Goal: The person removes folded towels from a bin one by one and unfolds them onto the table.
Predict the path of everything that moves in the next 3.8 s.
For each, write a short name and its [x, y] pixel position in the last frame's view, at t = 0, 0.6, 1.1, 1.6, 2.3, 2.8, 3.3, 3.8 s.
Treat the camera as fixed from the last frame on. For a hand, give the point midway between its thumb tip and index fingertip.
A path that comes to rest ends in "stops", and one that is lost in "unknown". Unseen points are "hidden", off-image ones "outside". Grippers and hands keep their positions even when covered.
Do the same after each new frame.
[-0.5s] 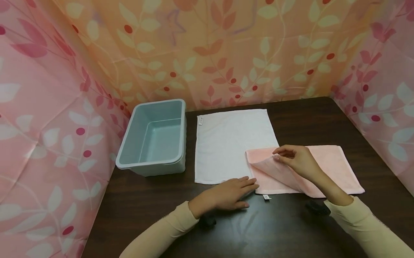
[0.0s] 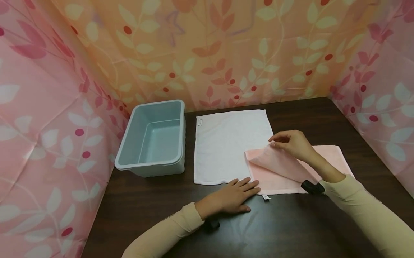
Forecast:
pink towel: [300, 169] [297, 164] [296, 159] stops
right hand: [270, 143] [261, 125] [248, 121] [245, 124] [262, 121] [316, 128] [324, 134] [322, 119]

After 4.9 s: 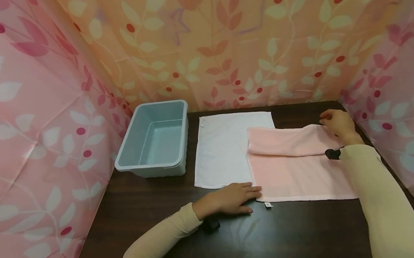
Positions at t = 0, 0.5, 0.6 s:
left hand: [258, 203] [254, 148] [253, 140]
right hand: [322, 118] [323, 144] [322, 151]

